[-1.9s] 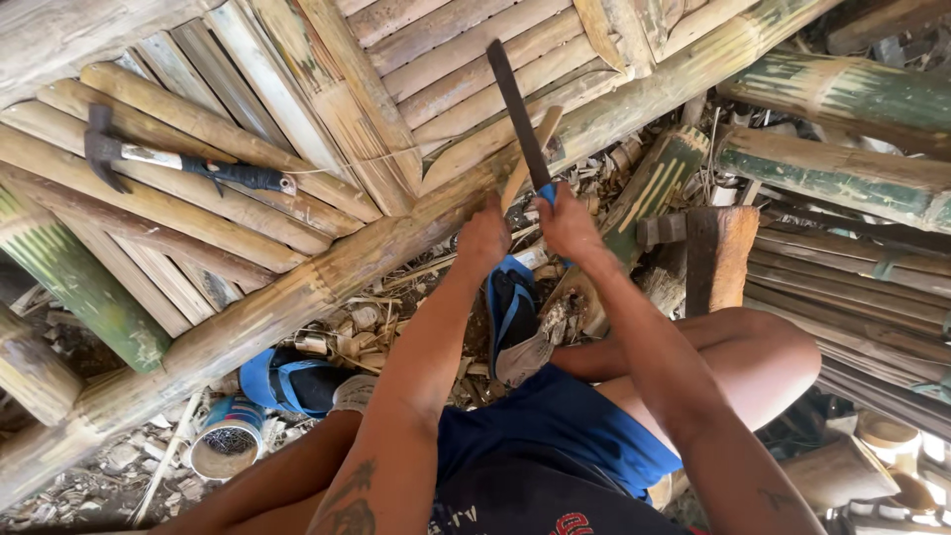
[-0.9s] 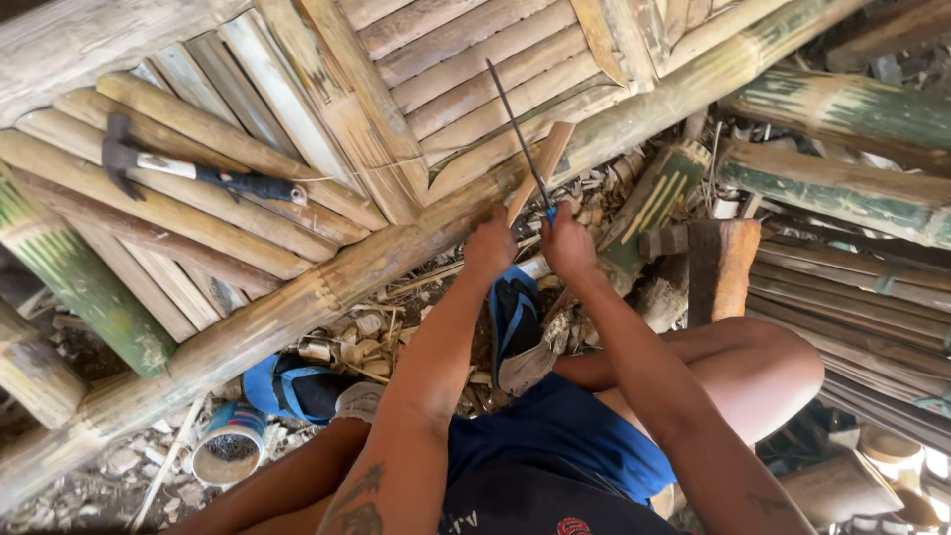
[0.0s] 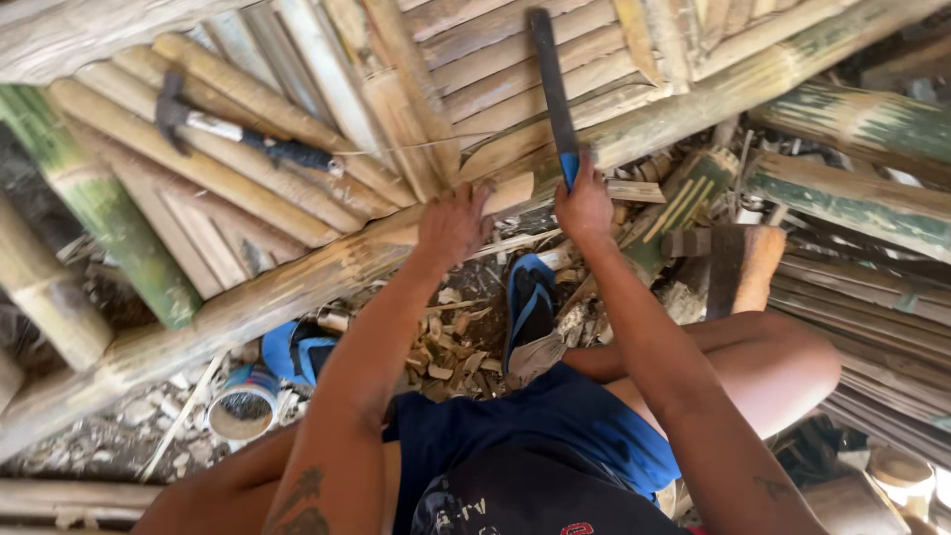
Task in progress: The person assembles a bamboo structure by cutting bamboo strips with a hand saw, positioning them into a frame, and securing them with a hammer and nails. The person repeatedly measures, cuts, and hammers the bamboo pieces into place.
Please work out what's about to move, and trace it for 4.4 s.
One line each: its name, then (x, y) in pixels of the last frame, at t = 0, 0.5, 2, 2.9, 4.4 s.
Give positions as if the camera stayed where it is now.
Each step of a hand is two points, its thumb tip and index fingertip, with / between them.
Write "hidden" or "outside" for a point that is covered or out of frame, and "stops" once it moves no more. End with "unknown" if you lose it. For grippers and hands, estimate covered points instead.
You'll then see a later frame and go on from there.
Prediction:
machete with blue handle: (559, 111) (511, 112) stops
claw hammer: (238, 134) (238, 134) (238, 134) (206, 284) (276, 265)
short pale bamboo strip: (468, 207) (188, 234) (161, 237) (142, 264) (169, 231)
left hand: (490, 224)/(487, 189) (220, 254)/(249, 232) (200, 263)/(215, 236) (229, 422)/(233, 413) (253, 269)/(254, 268)
right hand: (562, 182)/(585, 152) (300, 272)/(290, 247) (260, 274)/(262, 267) (257, 312)/(256, 295) (312, 293)/(283, 258)

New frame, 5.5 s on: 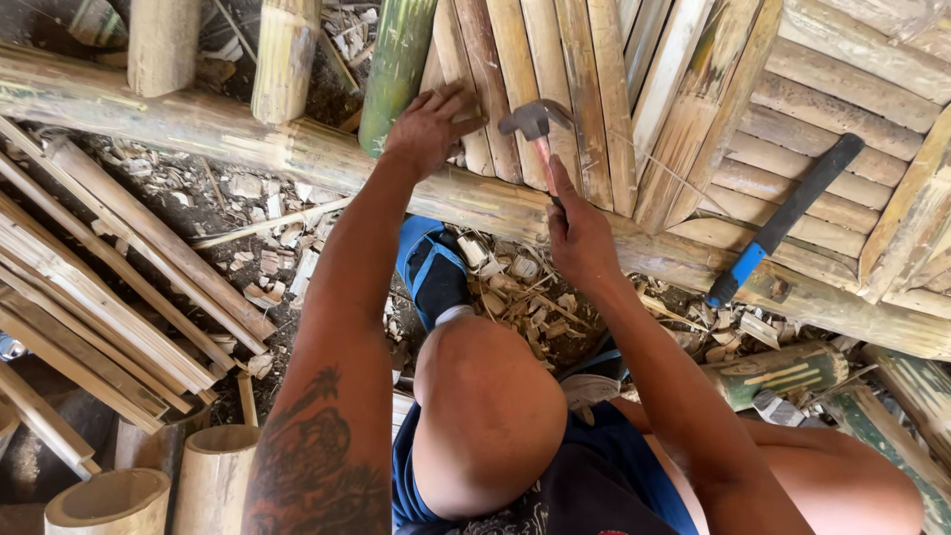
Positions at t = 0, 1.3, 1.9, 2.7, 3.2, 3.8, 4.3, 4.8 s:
claw hammer: (547, 160) (542, 154) (483, 175) (456, 197) (474, 176) (475, 185) (475, 172) (487, 80)
left hand: (467, 153)/(493, 120) (468, 147)/(489, 117) (424, 176)/(423, 168) (374, 279)/(370, 266) (378, 276)/(380, 272) (355, 278)/(358, 263) (394, 210)/(398, 194) (429, 33)/(432, 29)
right hand: (553, 216)/(559, 159) (547, 201)/(548, 149) (508, 219)/(492, 169) (484, 235)/(459, 183) (490, 219)/(481, 166) (489, 225)/(483, 176) (488, 212)/(487, 163) (495, 142)/(497, 71)

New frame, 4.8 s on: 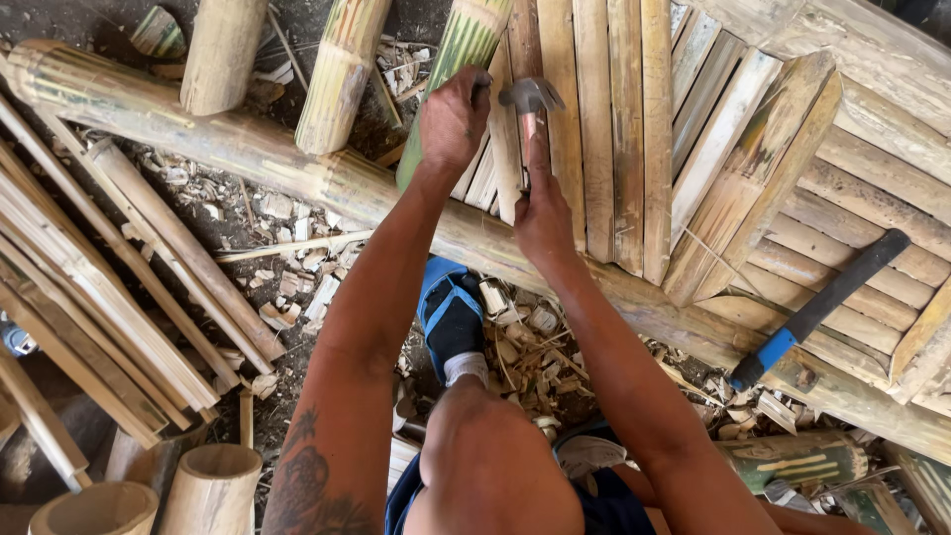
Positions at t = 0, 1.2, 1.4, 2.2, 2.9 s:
claw hammer: (532, 141) (560, 90) (583, 98) (556, 80) (575, 75)
left hand: (482, 87)/(485, 84) (512, 52)/(502, 42) (524, 98)/(477, 0) (515, 94)/(469, 4) (496, 108)/(453, 34)
right hand: (531, 199)/(544, 135) (544, 139)/(576, 87) (553, 142)/(594, 96) (547, 127)/(571, 74) (581, 128)/(591, 75)

